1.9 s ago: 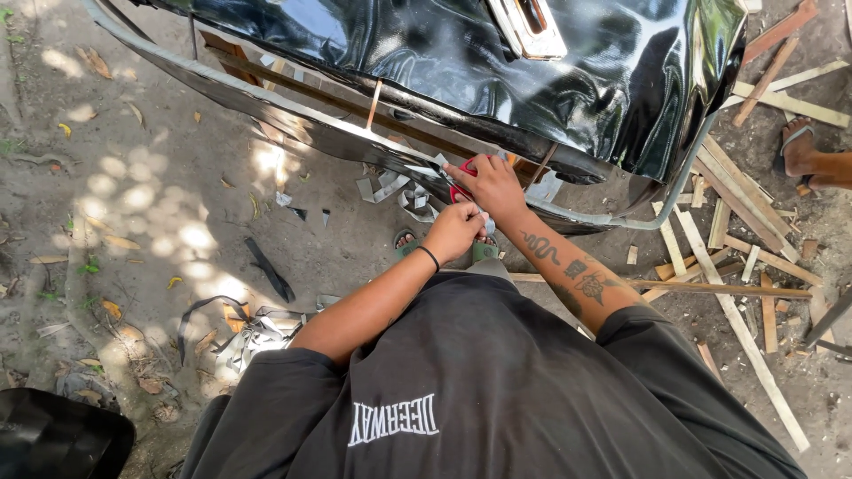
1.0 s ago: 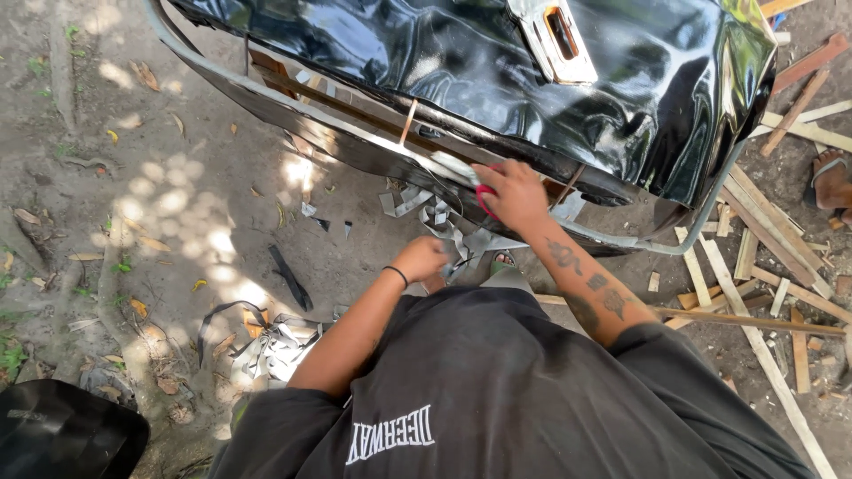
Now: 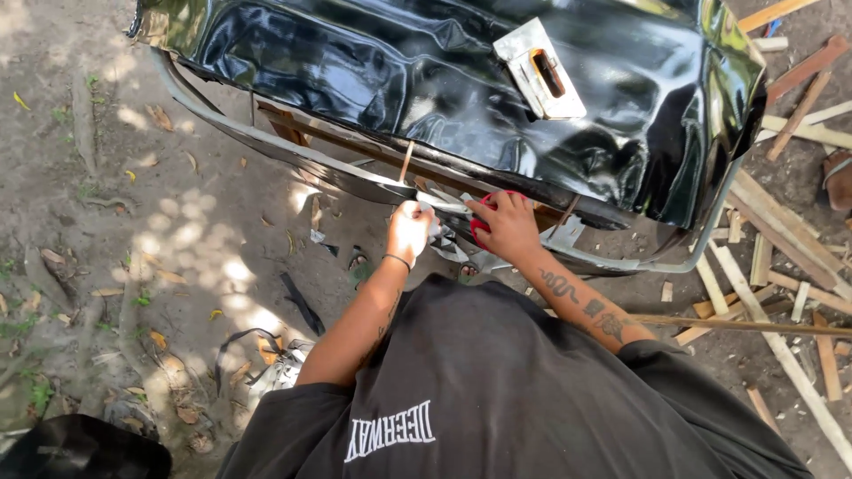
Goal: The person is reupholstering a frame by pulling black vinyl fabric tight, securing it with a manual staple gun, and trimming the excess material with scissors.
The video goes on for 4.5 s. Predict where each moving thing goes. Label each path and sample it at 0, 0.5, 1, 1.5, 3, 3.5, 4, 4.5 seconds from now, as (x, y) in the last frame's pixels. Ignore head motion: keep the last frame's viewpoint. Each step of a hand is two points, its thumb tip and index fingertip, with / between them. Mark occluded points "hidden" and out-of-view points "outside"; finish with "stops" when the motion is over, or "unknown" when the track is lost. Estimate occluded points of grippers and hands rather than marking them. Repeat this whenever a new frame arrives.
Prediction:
red-handled scissors: (474, 214) (466, 215) (445, 209) (427, 204) (435, 204) (411, 194) (414, 196) (402, 190)
grey-backed vinyl strip: (429, 217) (435, 222) (438, 234) (415, 238) (398, 218) (413, 220) (407, 221) (394, 221)
left hand: (438, 215)/(435, 214) (446, 235)/(440, 231) (444, 232)/(438, 232) (417, 241)/(419, 240) (402, 230)/(407, 229) (427, 235)/(418, 245) (423, 239)/(414, 251) (411, 246)/(404, 258)
right hand: (477, 231)/(471, 204) (470, 232)/(462, 208) (444, 227)/(435, 203) (430, 219)/(421, 196) (437, 221)/(430, 193) (417, 212)/(415, 194) (415, 212)/(414, 197) (400, 201)/(392, 178)

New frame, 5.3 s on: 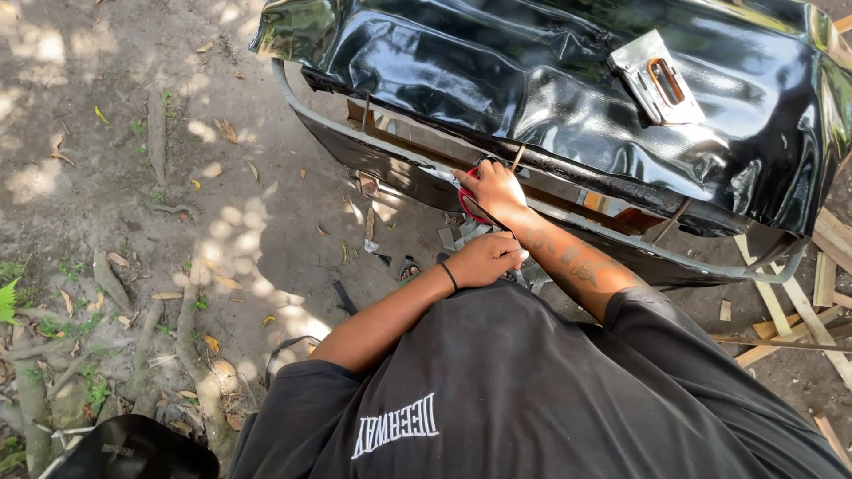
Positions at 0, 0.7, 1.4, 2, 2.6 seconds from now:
red-handled scissors: (463, 185) (467, 166) (490, 217) (431, 174) (422, 168)
grey-backed vinyl strip: (495, 224) (435, 229) hidden hidden hidden
left hand: (521, 252)/(515, 269) (417, 254)/(407, 263) (413, 174)/(414, 177) (418, 177)/(409, 168) (417, 181)/(409, 168)
right hand: (463, 200)/(456, 172) (475, 183)/(471, 155) (490, 229)/(497, 201) (433, 187)/(429, 161) (419, 182)/(415, 157)

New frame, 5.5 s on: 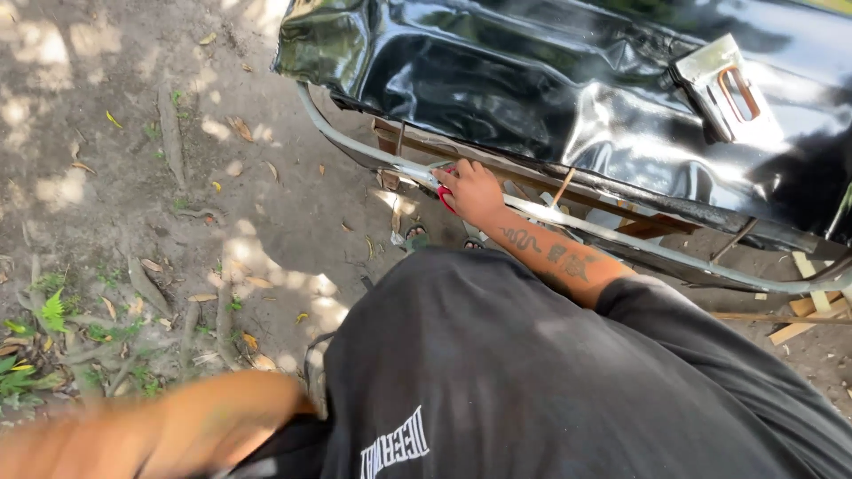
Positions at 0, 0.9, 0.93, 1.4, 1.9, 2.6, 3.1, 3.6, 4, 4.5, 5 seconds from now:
red-handled scissors: (442, 185) (438, 185) (438, 185) (427, 176) (414, 165) (389, 161) (377, 157) (369, 150) (362, 147) (359, 146) (367, 142)
thin black vinyl strip: hidden (435, 185) (435, 185) (429, 187) (424, 186) (413, 188) (403, 181) (394, 179) (383, 171) (389, 184) (384, 180)
left hand: (118, 149)/(121, 136) (424, 177)/(424, 194) (423, 177)/(424, 194) (416, 179)/(419, 197) (414, 180)/(415, 199) (402, 182)/(403, 200) (396, 182)/(399, 201) (387, 178)/(390, 199) (379, 180)/(381, 201) (365, 177)/(369, 200) (358, 199)/(352, 214)
right hand: (444, 196)/(436, 171) (441, 196)/(433, 170) (440, 195)/(431, 170) (430, 189)/(420, 164) (416, 177)/(406, 158) (389, 177)/(384, 151) (380, 171)/(372, 143) (376, 166)/(368, 139) (369, 161)/(360, 136) (367, 156)/(359, 135) (372, 157)/(379, 131)

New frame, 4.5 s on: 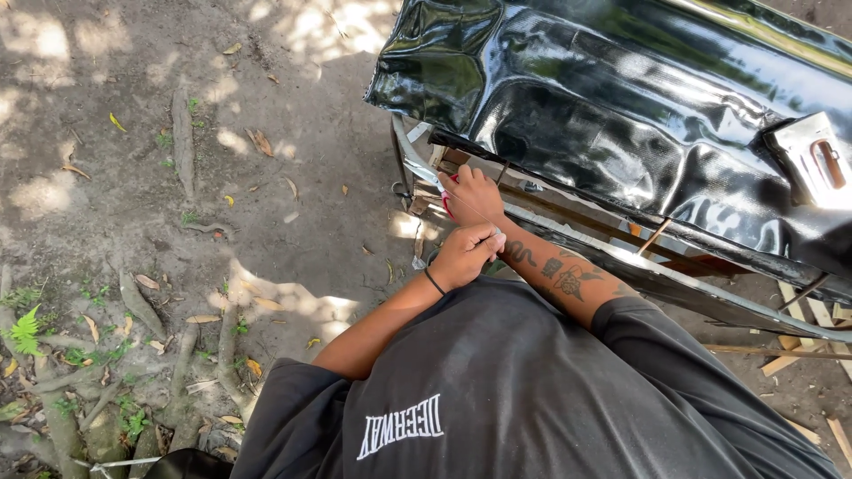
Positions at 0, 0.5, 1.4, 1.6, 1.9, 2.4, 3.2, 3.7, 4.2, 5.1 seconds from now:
red-handled scissors: (442, 186) (462, 187) (461, 200) (445, 186) (443, 188) (439, 188) (460, 188) (463, 245) (504, 271) (506, 403)
thin black vinyl strip: (490, 232) (470, 224) (392, 240) (384, 255) (313, 266) (328, 239) (328, 245) (316, 215) stops
left hand: (501, 232)/(499, 254) (466, 246)/(459, 261) (368, 235)/(371, 233) (336, 257)/(340, 259) (271, 253)/(277, 258) (303, 227)/(308, 232) (292, 214)/(296, 210) (295, 258)/(283, 250) (436, 417)/(431, 419) outside
right hand: (449, 197)/(443, 176) (466, 202)/(476, 176) (460, 212)/(460, 185) (448, 207)/(445, 179) (445, 205)/(442, 183) (441, 203)/(439, 184) (454, 204)/(460, 179) (461, 260)/(464, 236) (508, 284)/(487, 277) (512, 412)/(498, 398)

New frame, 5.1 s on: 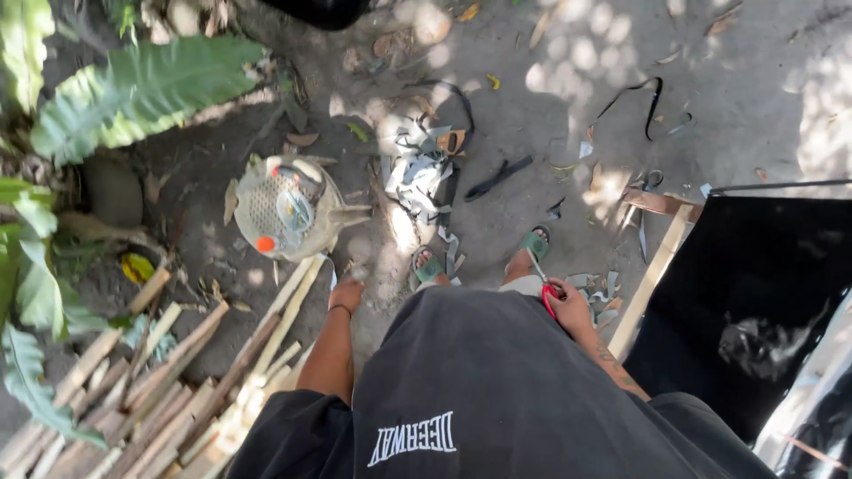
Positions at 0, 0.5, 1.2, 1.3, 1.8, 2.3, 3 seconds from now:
red-handled scissors: (547, 287) (538, 282) (555, 254) (562, 254) (560, 247) (612, 228) (499, 227)
long wide black vinyl strip: (455, 92) (455, 92) (455, 92) (460, 105) (453, 129) (448, 45) (478, 162)
tangled bunch of vinyl scraps: (419, 173) (419, 173) (419, 173) (410, 172) (459, 137) (452, 173) (452, 173)
left hand: (366, 277)/(364, 276) (429, 234)/(423, 230) (454, 179)/(450, 172) (453, 180)/(446, 172) (461, 154)/(462, 155) (466, 61)/(471, 67) (482, 74)/(520, 114)
right hand: (543, 293)/(547, 279) (535, 285)/(539, 272) (551, 260)/(564, 254) (555, 260)/(567, 252) (550, 245)/(555, 243) (598, 220)/(601, 212) (474, 227)/(487, 208)

